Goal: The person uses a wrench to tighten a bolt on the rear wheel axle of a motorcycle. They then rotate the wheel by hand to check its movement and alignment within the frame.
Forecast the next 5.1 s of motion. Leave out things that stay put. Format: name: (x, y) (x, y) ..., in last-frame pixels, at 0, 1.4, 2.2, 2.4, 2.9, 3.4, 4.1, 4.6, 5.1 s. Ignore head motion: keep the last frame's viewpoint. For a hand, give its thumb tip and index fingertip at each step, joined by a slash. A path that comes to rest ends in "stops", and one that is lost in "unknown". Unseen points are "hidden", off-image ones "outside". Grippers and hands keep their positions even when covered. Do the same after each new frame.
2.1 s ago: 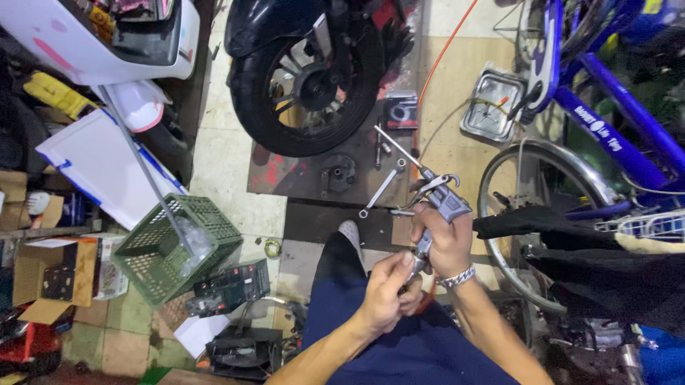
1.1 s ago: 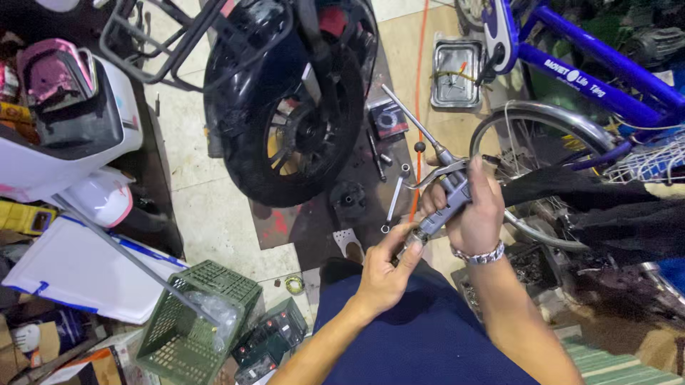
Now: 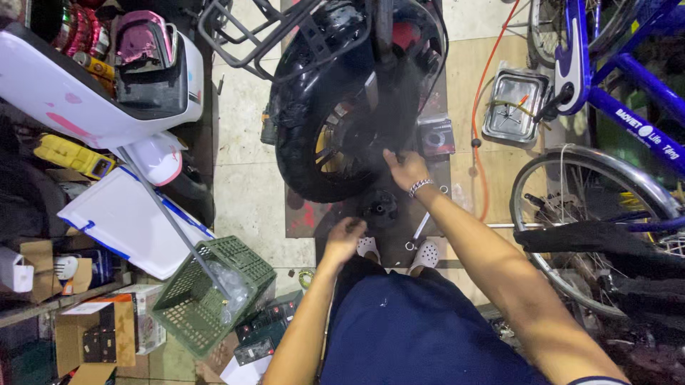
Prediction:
grey air blow gun with orange hose: (398, 158) (480, 177) (438, 136) (437, 132) (450, 156) (479, 205) (469, 215) (459, 212) (482, 189)
round black drum brake plate: (380, 207) (395, 203) (399, 200) (401, 197) (397, 193) (384, 200) (399, 211) (401, 211) (406, 214)
left hand: (364, 223)/(363, 223) (410, 221)/(404, 217) (411, 215)/(400, 212) (410, 216)/(401, 214) (385, 228)/(371, 225) (373, 232)/(361, 236) (365, 223)/(363, 236) (367, 222)/(367, 237) (375, 226)/(374, 240)
right hand: (385, 152)/(397, 162) (429, 172)/(429, 179) (393, 143)/(399, 143) (393, 141)/(402, 138) (416, 162)/(422, 165) (454, 214)/(458, 214) (436, 217)/(442, 225) (429, 214)/(436, 223) (445, 191)/(453, 192)

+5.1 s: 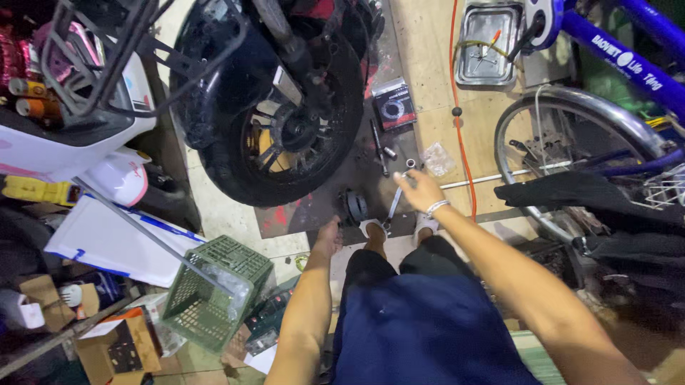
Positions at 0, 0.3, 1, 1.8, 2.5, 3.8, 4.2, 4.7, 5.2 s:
grey air blow gun with orange hose: (409, 180) (357, 165) (331, 153) (418, 111) (375, 61) (387, 77) stops
round black drum brake plate: (354, 205) (357, 205) (352, 202) (356, 194) (367, 177) (314, 217) (307, 173) (281, 167) (286, 160)
black scooter wheel with tyre: (287, 133) (287, 133) (287, 133) (287, 133) (287, 133) (287, 133) (287, 133) (272, 154) (245, 153)
left hand: (339, 213)/(340, 228) (338, 215)/(341, 226) (339, 215)/(339, 228) (345, 215)/(346, 227) (361, 223)/(367, 234) (335, 251)/(331, 246) (261, 203)/(248, 199) (240, 192)/(210, 164) (294, 222)/(288, 209)
right hand: (390, 175)/(403, 172) (343, 164)/(358, 163) (313, 151)/(334, 155) (404, 113)/(416, 107) (368, 88)/(356, 61) (343, 202)/(327, 212) (312, 177)/(341, 159) (292, 174)/(314, 151) (298, 172)/(330, 146)

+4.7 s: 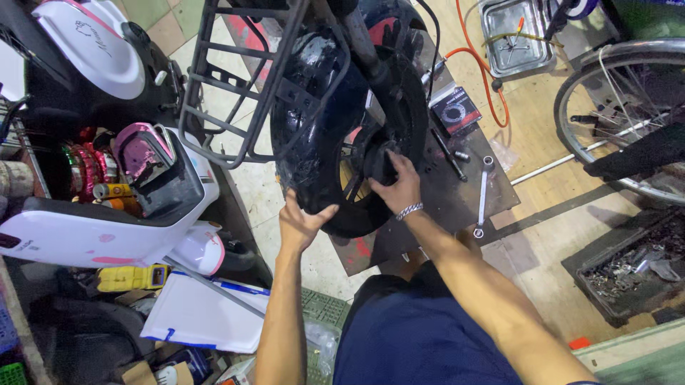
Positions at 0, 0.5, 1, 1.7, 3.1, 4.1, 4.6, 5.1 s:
round black drum brake plate: (381, 164) (381, 161) (386, 170) (383, 164) (401, 165) (398, 170) (409, 184) (405, 227)
black scooter wheel with tyre: (359, 160) (350, 162) (350, 162) (350, 162) (350, 162) (350, 162) (350, 162) (349, 174)
scooter front end with dark fender and rack: (316, 107) (316, 107) (316, 107) (311, 108) (313, 105) (311, 87) (319, 105) (319, 105)
left hand: (334, 206)/(295, 187) (382, 229)/(370, 220) (393, 191)/(385, 197) (389, 182)/(385, 189) (412, 182)/(408, 192) (403, 190)/(398, 203) (404, 218)/(399, 224) (347, 246)/(329, 224)
right hand: (371, 181)/(389, 152) (373, 179)/(399, 146) (381, 152)/(413, 124) (375, 125)/(393, 116) (370, 116)/(384, 103) (375, 123)/(397, 100) (391, 192)/(434, 171) (408, 220)/(405, 219)

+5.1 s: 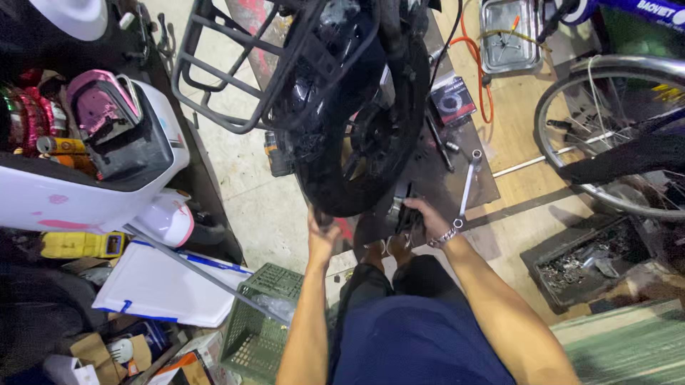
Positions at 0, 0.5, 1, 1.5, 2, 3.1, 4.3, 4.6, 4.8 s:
round black drum brake plate: (402, 211) (448, 214) (430, 215) (429, 221) (442, 206) (406, 135) (423, 166) stops
black scooter wheel with tyre: (364, 148) (384, 161) (378, 153) (380, 148) (389, 145) (395, 159) (411, 140) stops
scooter front end with dark fender and rack: (330, 75) (330, 75) (330, 75) (330, 75) (330, 75) (330, 75) (366, 72) stops
left hand: (343, 227)/(324, 203) (376, 219)/(369, 203) (370, 161)/(369, 158) (377, 158)/(373, 151) (360, 209)/(351, 187) (362, 213)/(361, 190) (404, 146)/(331, 149) (399, 142)/(328, 141) (398, 144)/(328, 144)
right hand: (408, 203)/(402, 203) (472, 222)/(439, 190) (457, 224)/(434, 196) (447, 222)/(426, 201) (453, 196)/(432, 188) (399, 136)/(415, 128) (432, 149)/(426, 144) stops

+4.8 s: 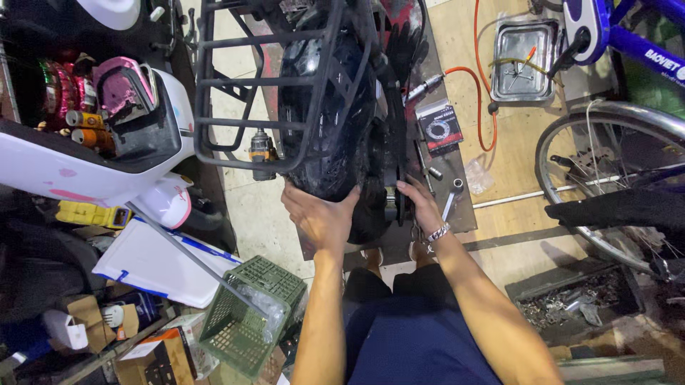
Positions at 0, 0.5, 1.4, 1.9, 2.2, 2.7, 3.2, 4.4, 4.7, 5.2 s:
round black drum brake plate: (395, 198) (399, 191) (394, 186) (383, 156) (384, 148) (384, 156) (383, 154) (374, 164) (369, 168) (370, 153)
black scooter wheel with tyre: (367, 187) (367, 187) (352, 184) (356, 186) (356, 184) (359, 192) (358, 191) (352, 206) (342, 217) (349, 207)
left hand: (356, 186)/(286, 178) (351, 195)/(298, 186) (358, 234)/(309, 226) (363, 237)/(316, 229) (366, 239)/(319, 228) (365, 242)/(315, 233) (366, 242)/(319, 229) (350, 178)/(363, 188) (348, 190)/(359, 200) (349, 189)/(360, 199)
right hand: (404, 184)/(405, 176) (408, 175)/(408, 170) (395, 173)/(407, 162) (376, 163)/(393, 147) (373, 160)/(391, 143) (371, 170)/(400, 138) (362, 163)/(408, 155) (359, 176)/(388, 148) (358, 181)/(395, 150) (353, 175)/(388, 143)

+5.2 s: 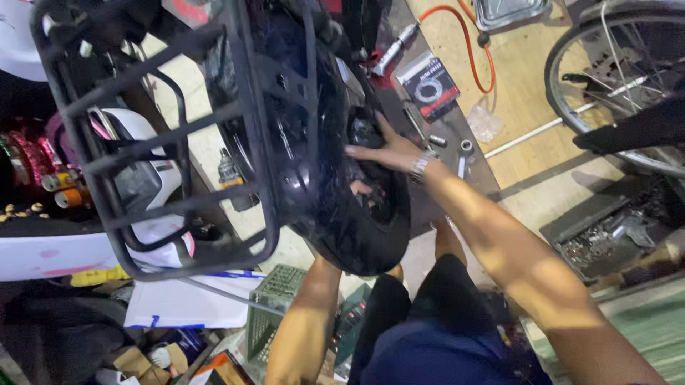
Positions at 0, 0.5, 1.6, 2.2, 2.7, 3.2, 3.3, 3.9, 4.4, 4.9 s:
left hand: (353, 178)/(368, 184) (353, 181)/(367, 185) (359, 186)/(369, 191) (366, 197)/(375, 202) (366, 194)/(376, 198) (367, 189)/(376, 192) (368, 189)/(377, 193) (367, 182)/(379, 182) (370, 184)/(378, 186) (373, 185)/(379, 189)
right hand: (352, 164)/(382, 112) (345, 157)/(374, 118) (348, 158)/(365, 113) (355, 164)/(373, 114) (355, 153)/(379, 106) (358, 140)/(390, 99) (353, 134)/(397, 104) (356, 138)/(389, 103) (359, 133)/(384, 122) (363, 141)/(386, 109)

